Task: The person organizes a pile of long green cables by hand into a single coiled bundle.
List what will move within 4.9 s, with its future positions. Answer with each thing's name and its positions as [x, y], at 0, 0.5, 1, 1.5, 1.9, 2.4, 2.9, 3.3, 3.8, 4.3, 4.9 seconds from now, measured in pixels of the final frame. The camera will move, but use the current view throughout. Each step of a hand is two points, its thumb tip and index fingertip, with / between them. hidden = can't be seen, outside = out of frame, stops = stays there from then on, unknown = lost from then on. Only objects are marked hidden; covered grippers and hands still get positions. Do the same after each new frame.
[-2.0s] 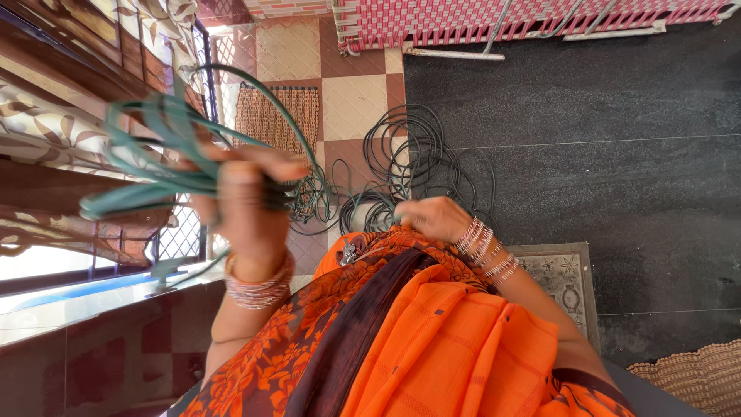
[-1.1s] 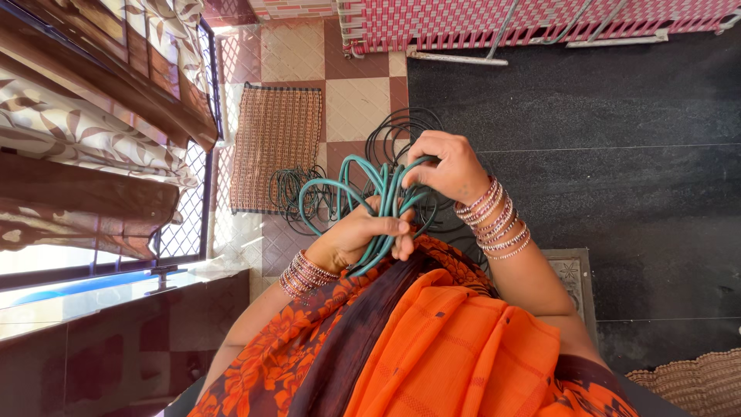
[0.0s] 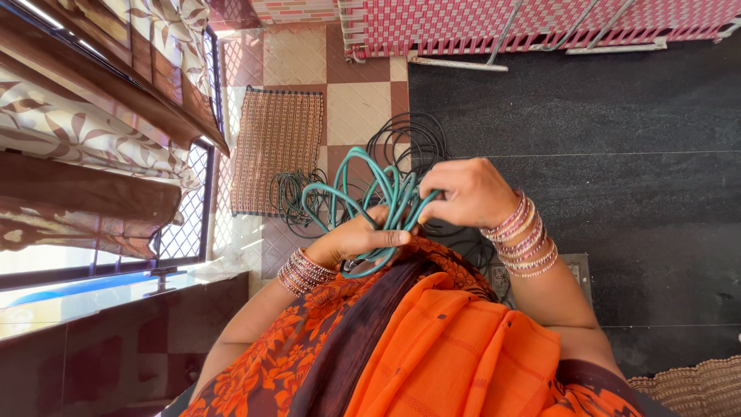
long green cable: [373, 206] [325, 184] [295, 173] [344, 191] [361, 196] [303, 182] [324, 180] [356, 196] [339, 170] [260, 147] [277, 164]
left hand: [408, 236]/[411, 235] [273, 192]/[289, 177] [357, 175]/[349, 160] [396, 207]/[393, 210] [387, 210]/[390, 215] [238, 166]/[241, 167] [372, 198]/[374, 183] [405, 227]/[404, 221] [361, 168]/[367, 160] [214, 106]/[220, 97] [283, 159]/[282, 154]
right hand: [423, 209]/[427, 198] [378, 210]/[379, 210] [398, 203]/[389, 186] [419, 208]/[415, 203] [403, 181]/[404, 164] [385, 195]/[389, 203] [386, 226]/[400, 229] [404, 212]/[414, 204] [395, 190]/[394, 199] [442, 143]/[436, 140] [499, 90]/[493, 95]

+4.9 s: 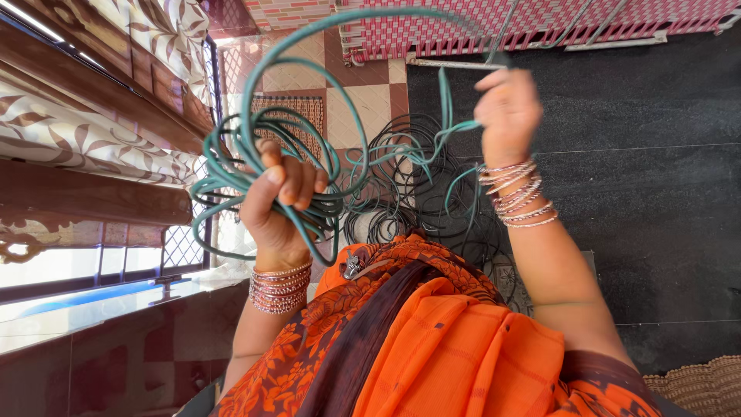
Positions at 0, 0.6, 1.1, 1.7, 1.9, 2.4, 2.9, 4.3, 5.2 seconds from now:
long green cable: [272, 174] [285, 181] [294, 187] [271, 138] [259, 137] [238, 202] [393, 173] [414, 124] [388, 149]
left hand: [277, 169]/[275, 163] [295, 159]/[295, 153] [308, 165]/[307, 162] [284, 164]/[298, 159] [282, 139]/[292, 135] [289, 201]/[284, 197] [427, 212]/[433, 199] [422, 198]/[435, 157] [488, 210]/[490, 193]
right hand: [491, 92]/[486, 96] [512, 55]/[507, 61] [556, 42]/[546, 57] [418, 190]/[416, 185] [425, 169]/[420, 174] [543, 58]/[521, 64] [363, 213]/[352, 186] [451, 134]/[450, 115] [427, 135]/[418, 130]

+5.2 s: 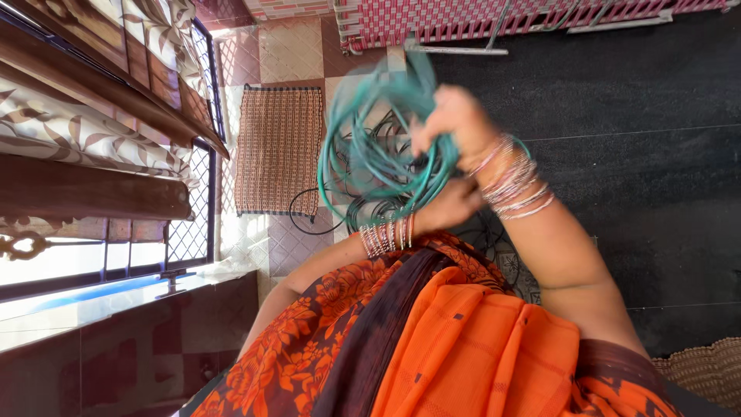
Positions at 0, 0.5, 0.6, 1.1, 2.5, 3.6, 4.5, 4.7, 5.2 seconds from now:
long green cable: [388, 139] [437, 158] [430, 176] [428, 162] [322, 149] [343, 127] [264, 73] [253, 87] [116, 120]
left hand: [491, 200]/[493, 183] [436, 192]/[444, 134] [426, 182]/[432, 115] [421, 194]/[423, 190] [303, 185]/[327, 200] [366, 129]/[371, 132] [246, 89]/[251, 115] [241, 99]/[242, 114] [108, 147]/[117, 162]
right hand: [428, 124]/[419, 119] [445, 154]/[442, 135] [440, 176]/[439, 161] [434, 133]/[412, 125] [487, 122]/[487, 136] [381, 196]/[387, 175] [400, 186]/[406, 184] [428, 154]/[436, 137] [479, 111]/[475, 114]

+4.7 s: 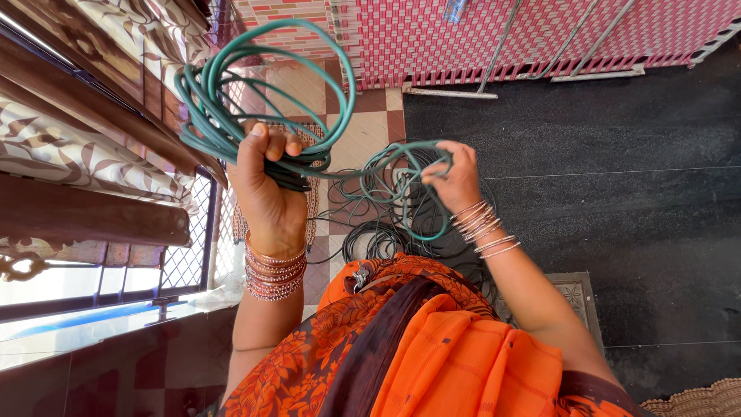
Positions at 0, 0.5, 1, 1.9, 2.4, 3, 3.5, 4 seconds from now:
long green cable: [264, 116] [137, 143] [66, 202] [328, 194] [277, 192] [289, 187] [361, 166] [367, 163]
left hand: [257, 127]/[257, 140] [131, 168]/[137, 182] outside/[6, 231] [302, 193]/[303, 199] [233, 201]/[243, 210] [313, 193]/[313, 203] [357, 180]/[366, 178] [367, 171]/[365, 172]
right hand: [424, 179]/[432, 164] [472, 140]/[469, 143] [574, 129]/[569, 131] [419, 183]/[406, 174] [439, 165]/[427, 160] [405, 156]/[402, 133] [362, 205]/[354, 178] [376, 202]/[377, 175]

